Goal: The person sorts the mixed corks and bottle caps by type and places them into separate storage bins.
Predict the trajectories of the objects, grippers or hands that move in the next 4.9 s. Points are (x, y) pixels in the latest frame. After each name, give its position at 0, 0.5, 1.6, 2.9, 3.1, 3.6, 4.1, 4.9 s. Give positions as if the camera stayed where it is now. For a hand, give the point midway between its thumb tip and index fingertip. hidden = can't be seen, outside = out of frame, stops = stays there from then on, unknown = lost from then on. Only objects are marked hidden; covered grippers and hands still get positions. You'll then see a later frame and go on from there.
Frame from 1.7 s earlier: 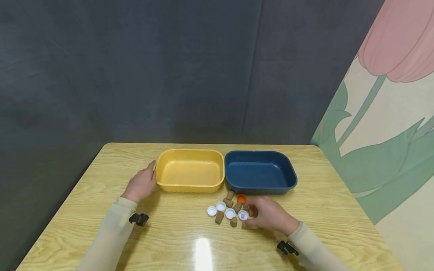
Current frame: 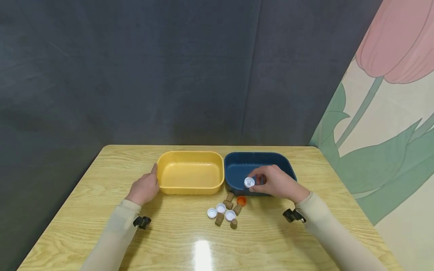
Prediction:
white bottle cap with printed inside: (250, 182) (248, 166) (244, 166) stops
brown cork: (234, 224) (234, 224) (234, 224) (234, 224) (234, 224) (234, 224) (234, 222) (233, 214)
right hand: (253, 186) (252, 170) (249, 168) (241, 187) (239, 202) (238, 222) (237, 226) (236, 218)

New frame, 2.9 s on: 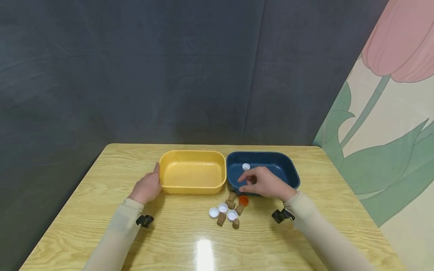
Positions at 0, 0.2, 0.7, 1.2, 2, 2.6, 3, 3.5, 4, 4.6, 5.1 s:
brown cork: (236, 224) (236, 224) (236, 224) (236, 223) (235, 215) (227, 195) (217, 178) (211, 166) (207, 159) (203, 164) (195, 165)
right hand: (243, 188) (241, 202) (240, 223) (239, 227) (238, 218) (230, 198) (221, 182) (213, 169) (210, 162) stops

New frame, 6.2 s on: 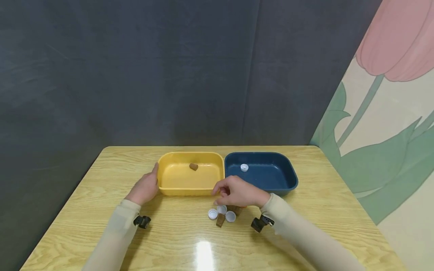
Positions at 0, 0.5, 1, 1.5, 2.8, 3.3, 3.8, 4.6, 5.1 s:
white bottle cap: (231, 216) (231, 216) (231, 216) (231, 218) (234, 215) (240, 202) (251, 180) (257, 158) (255, 158)
right hand: (218, 202) (233, 217) (235, 219) (234, 220) (237, 220) (244, 206) (255, 185) (260, 161) (259, 160)

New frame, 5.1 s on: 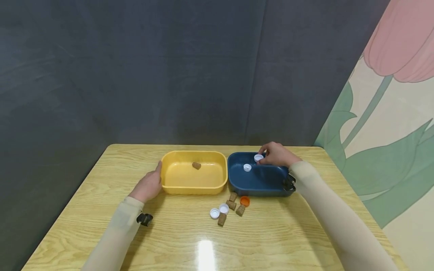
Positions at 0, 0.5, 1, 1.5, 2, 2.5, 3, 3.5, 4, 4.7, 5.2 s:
white bottle cap: (258, 158) (253, 164) (255, 170) stops
right hand: (262, 160) (258, 166) (256, 168) (256, 168) (253, 178) (248, 203) (245, 211) (246, 214) (244, 215) (243, 216) (240, 214)

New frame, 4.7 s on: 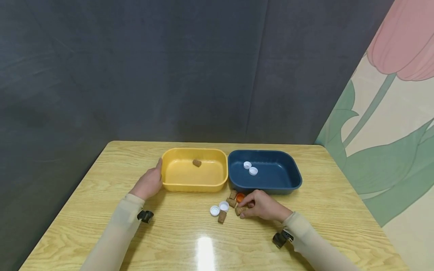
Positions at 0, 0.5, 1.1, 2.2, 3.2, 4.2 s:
brown cork: (239, 210) (237, 208) (232, 194) (205, 156) (201, 163) (205, 167)
right hand: (243, 214) (240, 212) (234, 197) (207, 158) (206, 164) (208, 165)

